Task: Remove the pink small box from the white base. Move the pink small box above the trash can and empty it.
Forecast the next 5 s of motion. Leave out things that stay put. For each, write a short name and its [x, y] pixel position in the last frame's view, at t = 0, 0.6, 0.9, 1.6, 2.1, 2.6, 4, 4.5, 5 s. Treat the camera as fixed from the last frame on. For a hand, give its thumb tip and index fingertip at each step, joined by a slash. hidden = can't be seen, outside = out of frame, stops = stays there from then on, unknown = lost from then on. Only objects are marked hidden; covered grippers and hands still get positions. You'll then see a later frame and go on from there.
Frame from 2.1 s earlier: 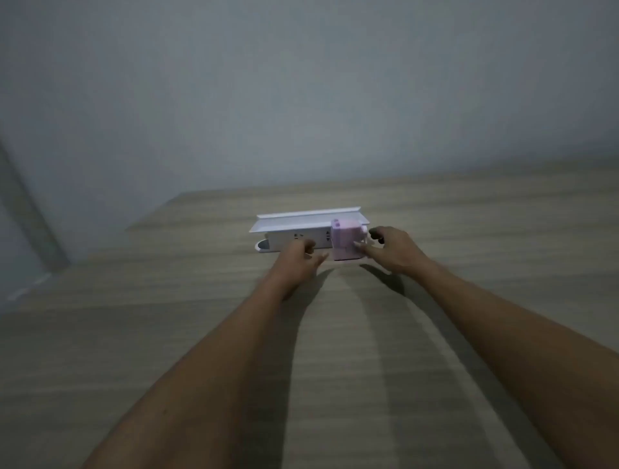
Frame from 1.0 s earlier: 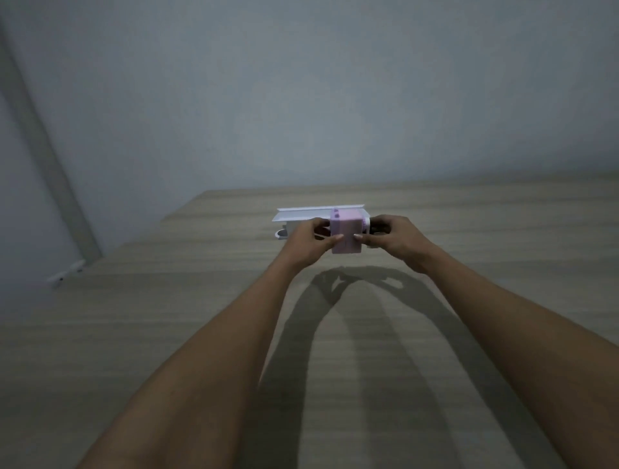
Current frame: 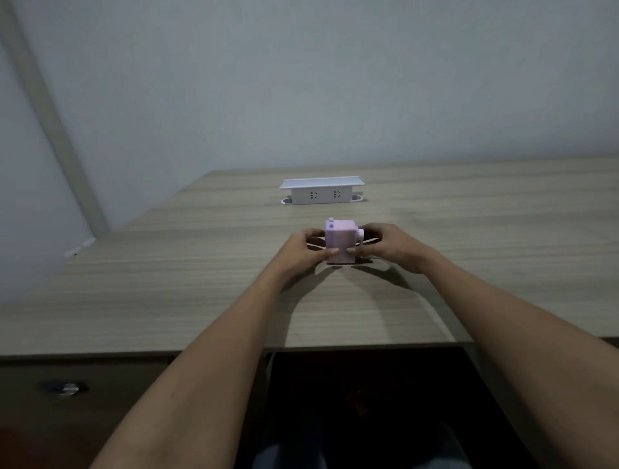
small pink shavings box: hidden hidden [321, 251] [306, 209] [386, 174] [599, 180] outside outside outside
left hand: [336, 251]/[331, 236] [335, 261]/[330, 243] [320, 263]/[315, 246] [301, 220]/[293, 206] [381, 183]/[372, 166] [588, 194]/[567, 171] outside outside outside
right hand: [352, 253]/[352, 239] [350, 257]/[348, 239] [351, 257]/[348, 241] [357, 214]/[362, 192] [405, 181]/[403, 163] outside outside outside outside

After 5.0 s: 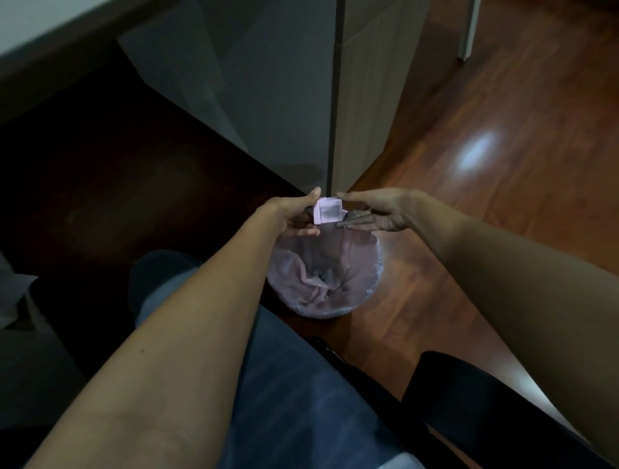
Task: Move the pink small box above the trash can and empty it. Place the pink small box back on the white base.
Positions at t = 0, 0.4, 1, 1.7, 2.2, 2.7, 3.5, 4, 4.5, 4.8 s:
small pink shavings box: [329, 211] [326, 189] [345, 84] outside hidden hidden outside hidden hidden hidden
left hand: [322, 190]/[322, 212] [321, 202]/[314, 188] [338, 116]/[324, 77] outside unknown
right hand: [336, 194]/[339, 207] [345, 201]/[339, 185] [371, 113]/[360, 71] outside unknown

